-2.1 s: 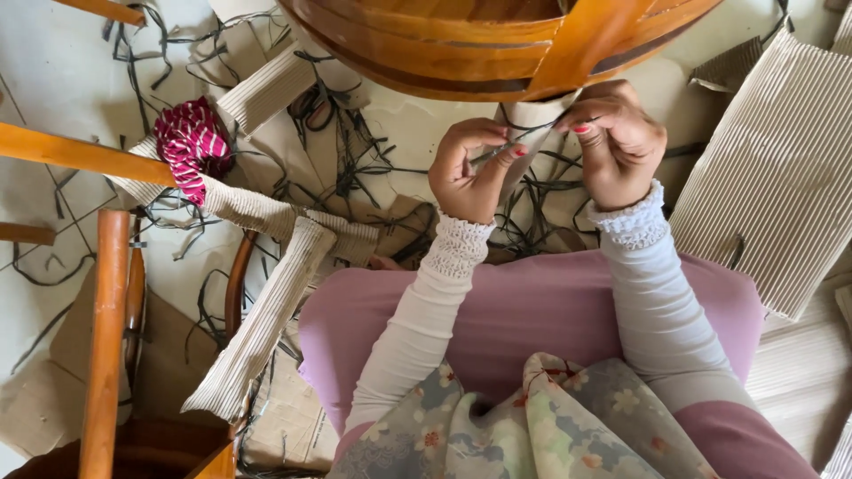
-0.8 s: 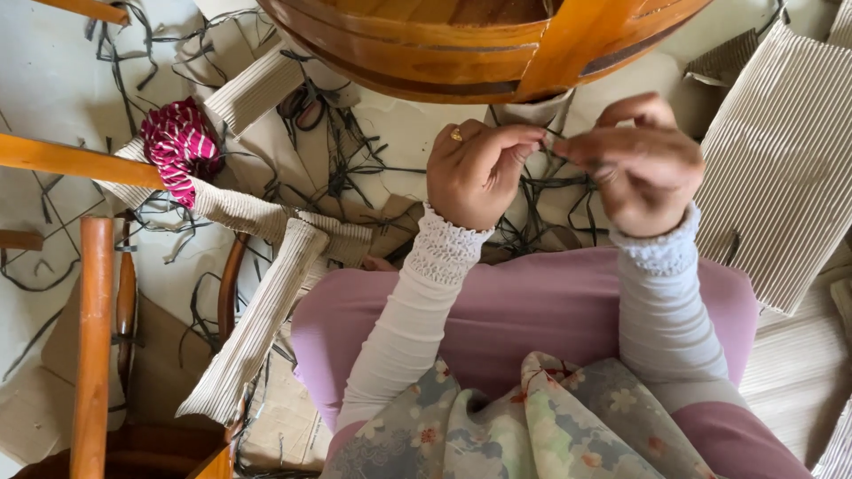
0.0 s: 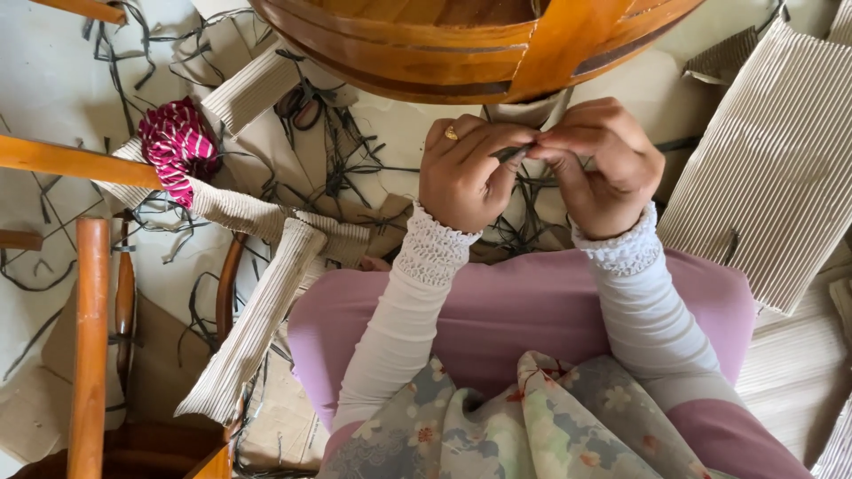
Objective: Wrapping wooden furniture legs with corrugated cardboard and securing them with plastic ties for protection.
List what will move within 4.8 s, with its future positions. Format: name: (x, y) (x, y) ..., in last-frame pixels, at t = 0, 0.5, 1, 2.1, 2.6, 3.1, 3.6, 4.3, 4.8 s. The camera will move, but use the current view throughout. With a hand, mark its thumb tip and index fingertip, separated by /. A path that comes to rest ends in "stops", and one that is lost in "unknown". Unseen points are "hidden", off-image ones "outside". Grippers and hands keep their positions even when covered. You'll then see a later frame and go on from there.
dark plastic tie: (530, 146) (525, 130) (523, 118) (537, 129) (530, 140) (524, 133) stops
left hand: (519, 142)/(531, 135) (524, 141)/(524, 126) (524, 145)/(515, 115) (522, 143)/(514, 119) (520, 142)/(510, 151) (492, 146)/(477, 157) (457, 279)/(456, 254) (483, 286)/(471, 274) (448, 274)/(435, 266)
right hand: (538, 144)/(537, 139) (540, 130)/(535, 134) (547, 124)/(537, 131) (533, 140)/(537, 142) (532, 141)/(539, 137) (565, 118)/(577, 112) (555, 251)/(549, 237) (488, 243)/(489, 240) (396, 198)/(385, 193)

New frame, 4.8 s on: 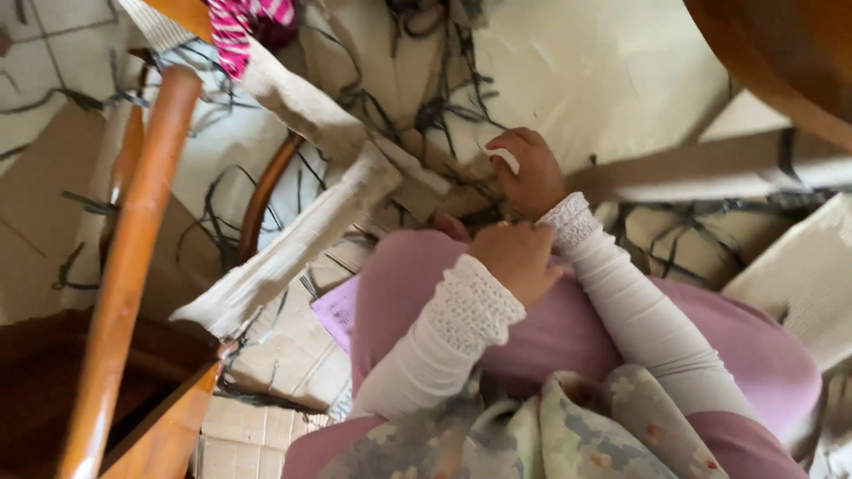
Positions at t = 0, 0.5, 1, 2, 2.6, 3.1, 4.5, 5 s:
dark plastic tie: hidden (383, 110) (402, 96) (432, 125) (624, 210) (629, 181) (676, 211) (662, 218)
left hand: (562, 271)/(540, 254) (540, 230)/(526, 211) (556, 238)/(547, 211) (558, 234)/(546, 215) (608, 218)/(622, 199) (570, 168)/(562, 160) (666, 237)/(651, 191) (655, 204)/(661, 198)
right hand: (496, 156)/(487, 146) (395, 127)/(402, 121) (412, 94)/(415, 107) (439, 150)/(453, 148) (626, 217)/(628, 214) (701, 196)/(690, 191) (671, 204)/(653, 178) (733, 226)/(662, 190)

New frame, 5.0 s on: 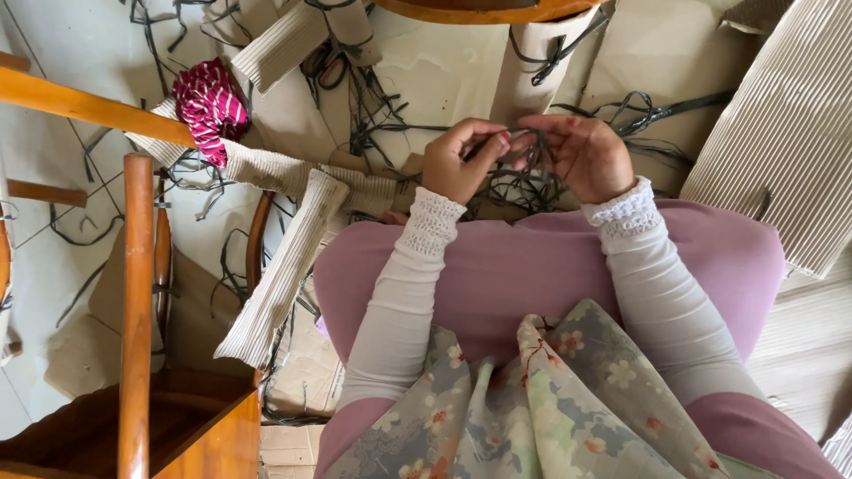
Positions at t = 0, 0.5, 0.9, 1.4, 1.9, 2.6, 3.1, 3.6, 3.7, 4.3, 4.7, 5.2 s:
dark plastic tie: (519, 141) (524, 138) (605, 136) (609, 48) (549, 95) (484, 108) (537, 128) (543, 140) (535, 142) (513, 125) (511, 118) (516, 125)
left hand: (503, 132)/(505, 125) (496, 132)/(497, 129) (471, 178)/(476, 174) (477, 124)/(455, 84) (480, 127)/(485, 101) (456, 147)/(458, 140) (497, 176)/(501, 177) (524, 149)/(547, 132) (523, 146)/(544, 142) (511, 130)/(518, 122) (510, 121)/(505, 108) (522, 143)/(519, 142)
right hand: (574, 123)/(519, 121) (547, 147)/(535, 147) (633, 136)/(632, 134) (629, 55)/(617, 60) (561, 82)/(558, 93) (554, 111)/(550, 92) (549, 139)/(543, 136) (537, 163)/(532, 168) (525, 168)/(515, 175) (530, 134)/(523, 135) (520, 142)/(511, 148) (525, 137)/(522, 139)

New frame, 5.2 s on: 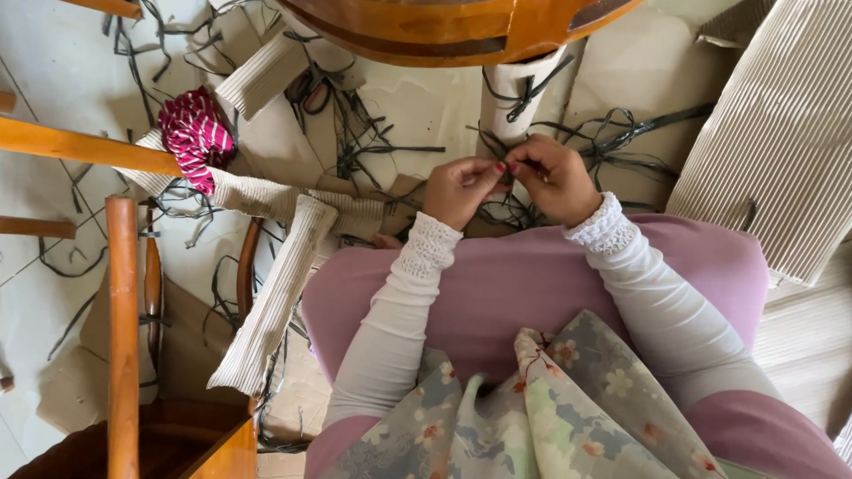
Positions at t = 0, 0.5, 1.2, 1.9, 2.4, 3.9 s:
left hand: (507, 169)/(505, 166) (485, 162)/(495, 160) (446, 136)/(455, 143) (445, 137)/(460, 136) (509, 143)/(501, 141) (506, 152)/(507, 149)
right hand: (510, 163)/(507, 164) (511, 160)/(501, 161) (515, 169)/(517, 193) (527, 126)/(556, 144) (523, 127)/(551, 147) (530, 144)/(530, 147)

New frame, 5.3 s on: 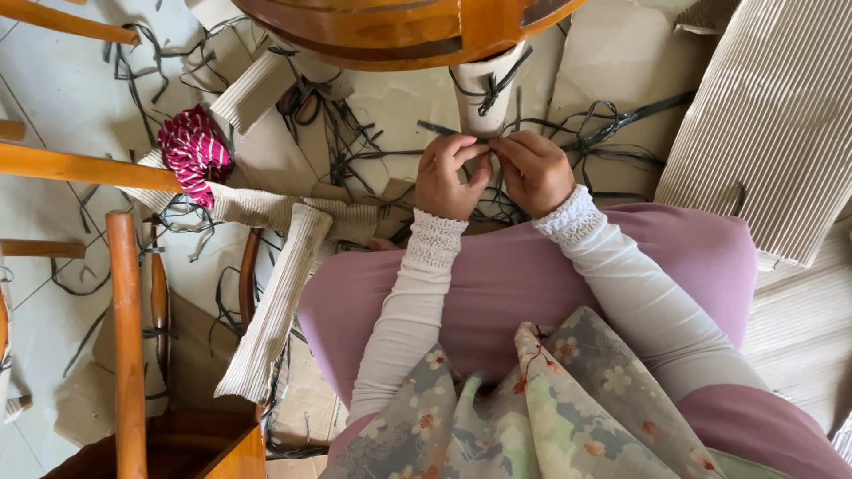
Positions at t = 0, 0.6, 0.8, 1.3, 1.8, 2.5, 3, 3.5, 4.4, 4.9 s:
dark plastic tie: (482, 140) (479, 142) (480, 141) (480, 142) (470, 120) stops
dark plastic tie: hidden hidden hidden hidden hidden (443, 211) (514, 177) (503, 144) (492, 134) (490, 124)
left hand: (482, 151)/(472, 135) (476, 149)/(449, 127) (487, 152)/(457, 141) (466, 155)/(449, 166) (427, 188)/(423, 176) (430, 208)/(435, 188) (479, 205)/(477, 196) (474, 154)/(457, 125) (461, 136)/(445, 112) (459, 125)/(443, 101)
right hand: (501, 144)/(489, 141) (493, 151)/(491, 145) (493, 149)/(489, 146) (504, 138)/(503, 139) (534, 178)/(542, 157) (460, 220)/(445, 221) (545, 169)/(541, 158) (489, 150)/(497, 142) (479, 135)/(482, 129) (474, 124)/(479, 116)

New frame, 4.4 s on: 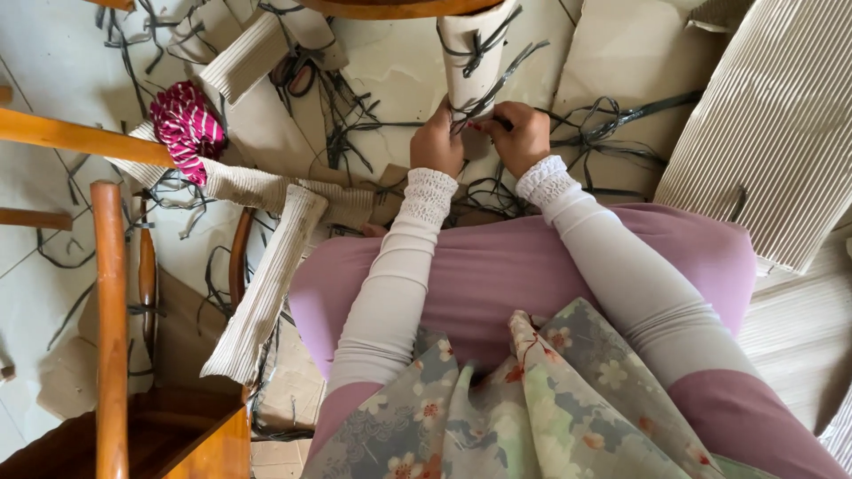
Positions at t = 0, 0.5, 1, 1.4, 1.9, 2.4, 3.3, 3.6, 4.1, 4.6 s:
dark plastic tie: (495, 121) (494, 110) (497, 138) (495, 140) (538, 110) (511, 107) (474, 132) (473, 138) (488, 146) (496, 152)
left hand: (463, 122)/(449, 96) (463, 110)/(447, 84) (493, 161)/(482, 141) (463, 154)/(469, 164) (463, 163)/(452, 161) (446, 127)/(432, 107) (448, 148)/(454, 146) (445, 177)/(448, 179) (458, 163)/(470, 161) (491, 155)/(501, 155)
right hand: (482, 121)/(486, 116) (477, 110)/(484, 101) (519, 124)/(505, 116) (521, 144)/(515, 143) (593, 91)/(592, 90) (543, 79)/(534, 76) (508, 131)/(504, 126) (508, 140)/(502, 135) (498, 170)/(498, 168) (509, 174)/(500, 185)

